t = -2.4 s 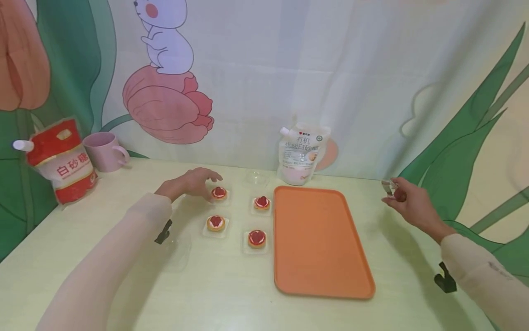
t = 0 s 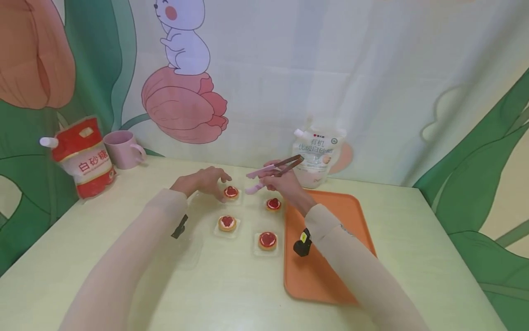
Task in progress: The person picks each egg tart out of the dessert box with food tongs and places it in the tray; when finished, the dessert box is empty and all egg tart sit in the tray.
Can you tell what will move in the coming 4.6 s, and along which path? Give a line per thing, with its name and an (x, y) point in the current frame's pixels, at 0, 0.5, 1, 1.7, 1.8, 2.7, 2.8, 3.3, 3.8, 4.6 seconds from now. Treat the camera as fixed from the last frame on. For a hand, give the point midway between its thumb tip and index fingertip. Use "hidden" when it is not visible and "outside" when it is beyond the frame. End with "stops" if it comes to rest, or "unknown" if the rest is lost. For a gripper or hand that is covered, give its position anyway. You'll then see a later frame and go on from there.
metal food tongs with pink tips: (274, 171) (256, 175) (251, 176) (249, 176) (249, 176) (275, 169) (286, 167) (332, 178) (333, 190) (336, 188)
egg tart with red topping: (231, 192) (231, 192) (232, 193) (231, 192) (230, 192) (253, 184) (262, 183) (305, 192) (310, 204) (309, 207)
right hand: (262, 172) (247, 175) (243, 178) (242, 179) (242, 179) (265, 171) (273, 171) (314, 181) (318, 189) (320, 189)

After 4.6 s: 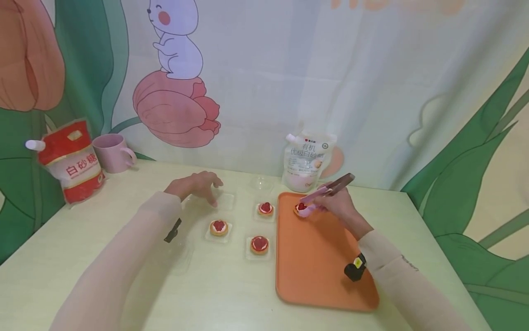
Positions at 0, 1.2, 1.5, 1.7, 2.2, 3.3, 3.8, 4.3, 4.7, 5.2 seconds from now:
metal food tongs with pink tips: (326, 191) (332, 188) (327, 187) (324, 187) (313, 187) (288, 187) (283, 189) stops
left hand: (223, 192) (231, 186) (249, 193) (259, 199) stops
right hand: (312, 192) (316, 188) (311, 188) (308, 188) (298, 189) (278, 190) (273, 192) stops

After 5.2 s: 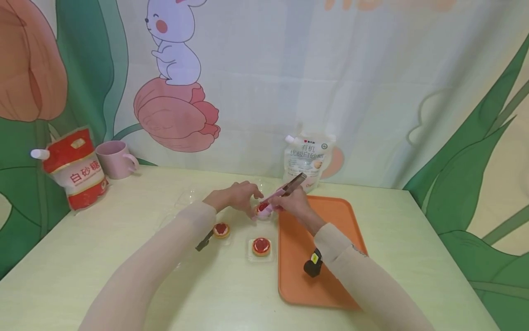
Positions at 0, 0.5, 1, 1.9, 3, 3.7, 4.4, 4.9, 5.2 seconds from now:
metal food tongs with pink tips: (282, 191) (295, 182) (318, 182) (349, 192) (352, 196) (354, 193) (352, 192) (339, 192) (321, 192)
egg tart with red topping: (263, 209) (272, 198) (293, 196) (324, 205) (326, 211) stops
left hand: (261, 205) (261, 205) (261, 205) (261, 205) (261, 205) (261, 204) (263, 200) (254, 205) (236, 215)
right hand: (273, 195) (282, 183) (302, 177) (331, 191) (334, 196) (336, 193) (333, 191) (321, 190) (304, 192)

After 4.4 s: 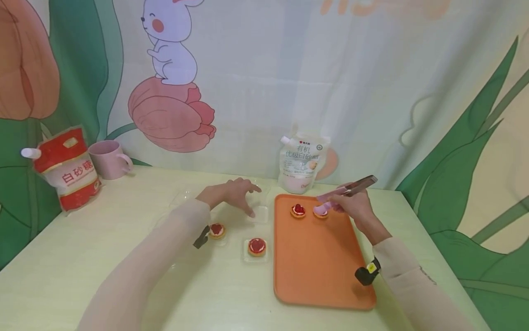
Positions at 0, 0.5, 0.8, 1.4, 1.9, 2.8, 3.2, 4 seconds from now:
metal food tongs with pink tips: (346, 192) (334, 193) (316, 192) (284, 194) (256, 196) (236, 204) stops
left hand: (259, 200) (249, 205) (231, 216) (217, 223) stops
right hand: (328, 191) (316, 190) (300, 192) (271, 197) (247, 202) (229, 208) stops

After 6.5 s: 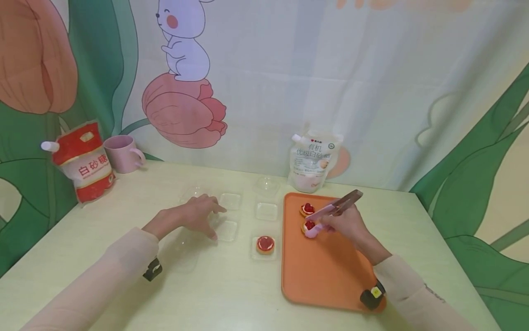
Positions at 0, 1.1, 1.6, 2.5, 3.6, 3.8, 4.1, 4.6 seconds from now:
metal food tongs with pink tips: (334, 209) (339, 202) (335, 204) (304, 215) (285, 218) (285, 218) (285, 217) (289, 217)
left hand: (225, 220) (225, 218) (240, 217) (262, 238) (260, 236) stops
right hand: (318, 208) (322, 201) (317, 203) (290, 217) (273, 222) stops

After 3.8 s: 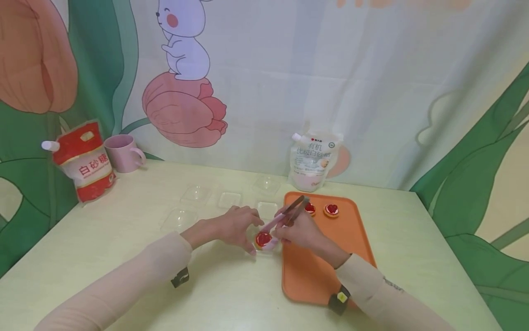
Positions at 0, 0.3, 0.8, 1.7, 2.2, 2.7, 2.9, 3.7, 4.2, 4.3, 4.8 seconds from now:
metal food tongs with pink tips: (285, 217) (286, 217) (289, 216) (324, 208) (359, 212) (360, 214) (360, 213) (365, 212) (391, 206) (396, 206) (396, 202)
egg tart with red topping: (264, 240) (264, 240) (267, 239) (294, 222) (328, 222) (331, 227) stops
right hand: (273, 221) (273, 221) (276, 220) (304, 208) (337, 207) (339, 211) (340, 210) (344, 208) (365, 196) (370, 195) (372, 194)

